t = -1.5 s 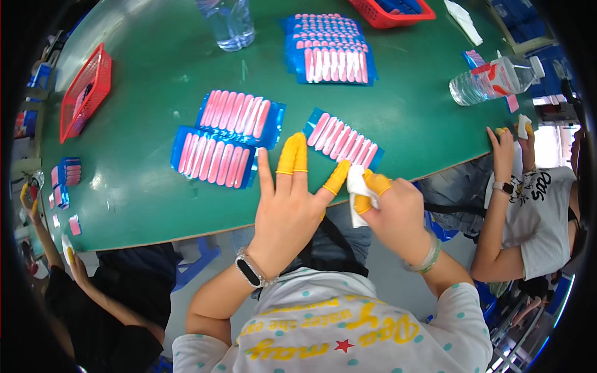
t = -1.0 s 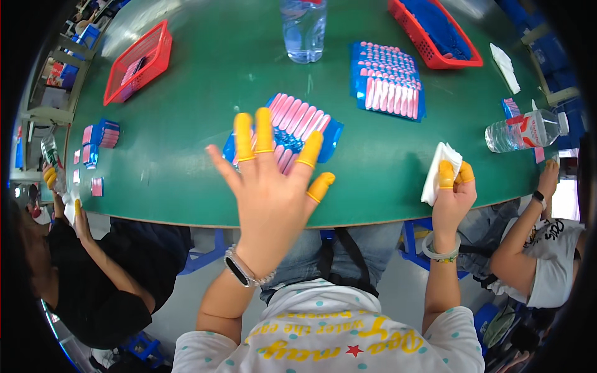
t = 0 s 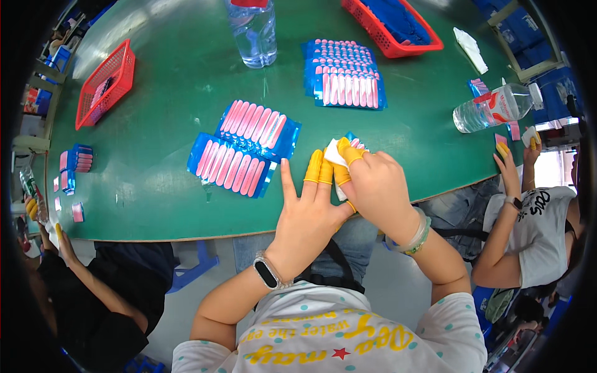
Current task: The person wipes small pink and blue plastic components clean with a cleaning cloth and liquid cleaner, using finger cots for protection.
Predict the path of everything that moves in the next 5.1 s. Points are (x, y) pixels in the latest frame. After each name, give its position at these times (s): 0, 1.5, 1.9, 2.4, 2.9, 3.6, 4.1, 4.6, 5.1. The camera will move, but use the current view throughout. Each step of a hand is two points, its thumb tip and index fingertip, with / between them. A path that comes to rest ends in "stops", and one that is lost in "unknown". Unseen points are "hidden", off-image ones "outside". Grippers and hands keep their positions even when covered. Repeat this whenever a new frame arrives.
white cleaning cloth: (337, 160) (374, 170) (384, 173) (395, 180) (385, 203) (389, 163) stops
blue sheet of pink components: (353, 149) (357, 162) (360, 162) (364, 163) (367, 162) (262, 125) (264, 129) (256, 118) (260, 128)
left hand: (345, 211)/(362, 190) (336, 210)/(348, 172) (338, 215)/(360, 178) (338, 210)/(362, 179) (339, 207)/(370, 184) (287, 186)/(276, 150) (268, 165)/(257, 135) (253, 149)/(248, 117) (250, 139)/(233, 94)
right hand: (350, 166)/(360, 161) (378, 177)/(385, 159) (388, 184)/(394, 168) (393, 186)/(401, 169) (385, 207)/(395, 195) (390, 159)/(396, 142) (395, 157)/(401, 141) stops

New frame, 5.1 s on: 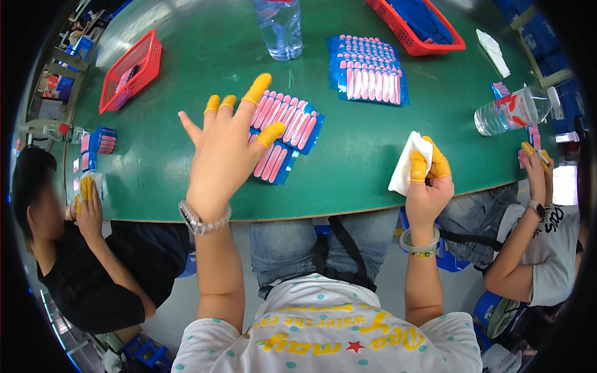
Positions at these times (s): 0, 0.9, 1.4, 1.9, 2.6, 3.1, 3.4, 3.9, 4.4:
white cleaning cloth: (408, 161) (407, 161) (405, 161) (405, 160) (405, 160) (406, 161) (406, 160) (408, 162) (294, 103)
blue sheet of pink components: (285, 118) (294, 132) (292, 134) (295, 134) (304, 119) (314, 128) (309, 123) (277, 118) (277, 118)
stack of blue sheets with pink components: (270, 161) (270, 161) (270, 161) (270, 161) (270, 161) (270, 161) (270, 161) (270, 161) (256, 156)
left hand: (274, 128)/(259, 85) (290, 148)/(279, 99) (289, 150)/(268, 109) (295, 152)/(280, 121) (304, 123)/(307, 85) (319, 139)/(328, 94) (304, 135)/(316, 95) (267, 127)/(267, 72) (168, 153)/(188, 120)

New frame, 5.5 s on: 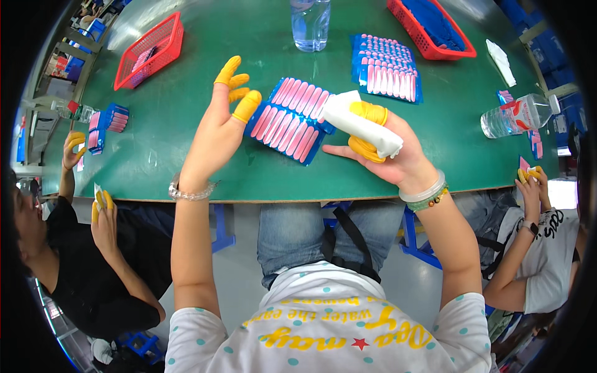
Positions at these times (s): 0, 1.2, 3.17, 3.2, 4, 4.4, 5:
white cleaning cloth: (359, 124) (435, 149) (379, 144) (381, 146) (399, 134) (413, 136) (409, 145)
blue sheet of pink components: (391, 82) (392, 87) (394, 134) (393, 134) (394, 154) (399, 155) (394, 151)
left hand: (256, 100)/(237, 62) (391, 130)/(379, 93) (374, 191)/(400, 179) (374, 191)/(400, 179) (368, 193)/(395, 181) (366, 193)/(399, 182) (363, 197)/(384, 165)
right hand: (366, 102)/(337, 100) (443, 140)/(444, 130) (383, 162)/(387, 153) (387, 157)/(392, 148) (394, 149)/(404, 144) (407, 147)/(416, 148) (408, 156)/(417, 146)

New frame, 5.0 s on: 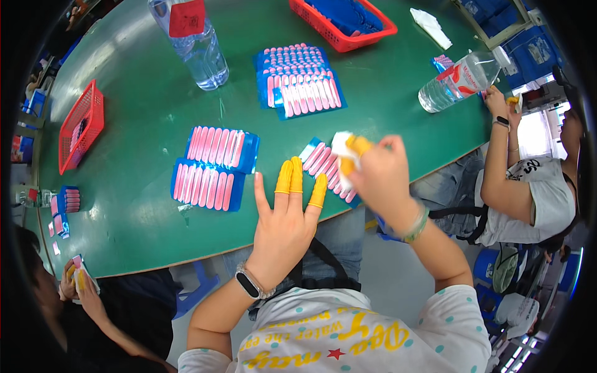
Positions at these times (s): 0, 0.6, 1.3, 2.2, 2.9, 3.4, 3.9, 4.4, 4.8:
white cleaning cloth: (343, 155) (363, 172) (375, 170) (356, 160) (333, 147) (330, 143) (334, 141) (312, 171) (335, 145)
blue sheet of pink components: (327, 168) (332, 170) (336, 168) (222, 144) stops
blue sheet of pink components: (312, 97) (312, 97) (312, 97) (312, 97) (335, 177) stops
left hand: (311, 219)/(322, 183) (314, 218)/(325, 185) (322, 217)/(335, 188) (330, 165)/(312, 122) (326, 229)/(343, 198) (317, 214)/(339, 198) stops
right hand: (345, 166)/(351, 153) (360, 180)/(368, 168) (375, 174)/(378, 160) (353, 164)/(365, 147) (342, 147)/(339, 129) (326, 161)/(330, 146) (333, 154)/(335, 138) (320, 175)/(324, 166) (335, 159)/(337, 144)

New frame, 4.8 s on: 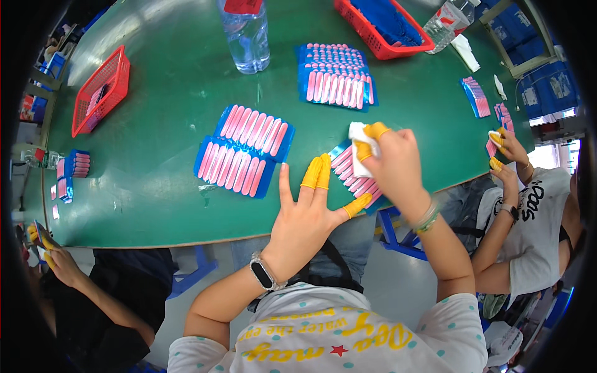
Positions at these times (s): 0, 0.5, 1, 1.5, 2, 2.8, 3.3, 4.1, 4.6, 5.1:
white cleaning cloth: (360, 147) (349, 147) (336, 169) (370, 147) (354, 175) (372, 186) (394, 170) (382, 159) (378, 156) (346, 140)
blue sheet of pink components: (355, 177) (349, 177) (352, 174) (355, 171) (341, 160) (352, 167) (354, 171) (243, 126) stops
blue sheet of pink components: (336, 90) (336, 90) (336, 90) (336, 90) (336, 90) (336, 90) (336, 90) (336, 90) (351, 164) (351, 171)
left hand: (337, 210)/(359, 197) (333, 210)/(359, 197) (332, 210)/(361, 198) (333, 210)/(360, 197) (327, 215)/(342, 180) (328, 212)/(359, 191) (333, 217)/(356, 190) (341, 159)/(328, 119) (348, 224)/(356, 186) (343, 214)/(358, 195)
right hand: (358, 161)/(362, 146) (351, 159)/(355, 147) (347, 172)/(351, 161) (360, 168)/(367, 160) (364, 178)/(374, 170) (375, 190)/(387, 186) (395, 177)/(402, 164) (382, 157)/(392, 146) (381, 150)/(383, 133) (344, 152)/(349, 137)

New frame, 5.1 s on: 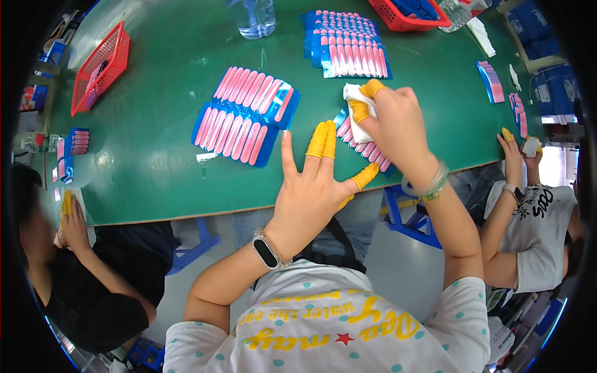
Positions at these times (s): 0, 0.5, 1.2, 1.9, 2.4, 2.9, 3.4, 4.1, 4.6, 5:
white cleaning cloth: (358, 110) (372, 107) (369, 140) (381, 149) (404, 132) (393, 157) (386, 177) (383, 130) (415, 80) (385, 105)
clear bottle of cleaner with red label: (253, 17) (253, 17) (253, 17) (253, 17) (253, 17) (253, 17) (253, 17) (253, 17) (294, 2) (238, 41)
blue sheet of pink components: (363, 143) (365, 138) (353, 127) (358, 130) (365, 137) (363, 134) (368, 140) (262, 90) stops
left hand: (351, 189)/(368, 169) (349, 185)/(368, 168) (340, 184)/(349, 148) (340, 188)/(359, 150) (341, 187)/(368, 157) (341, 185)/(371, 157) (352, 207)/(357, 157) (259, 9)/outside (289, 34)/outside (241, 45)/(318, 11)
right hand: (356, 122)/(362, 107) (368, 120)/(373, 108) (372, 141)/(379, 128) (383, 150)/(392, 135) (401, 137)/(411, 122) (389, 157)/(401, 146) (386, 174)/(394, 160) (388, 123)/(392, 108) (434, 89)/(422, 59) (396, 109)/(392, 85)

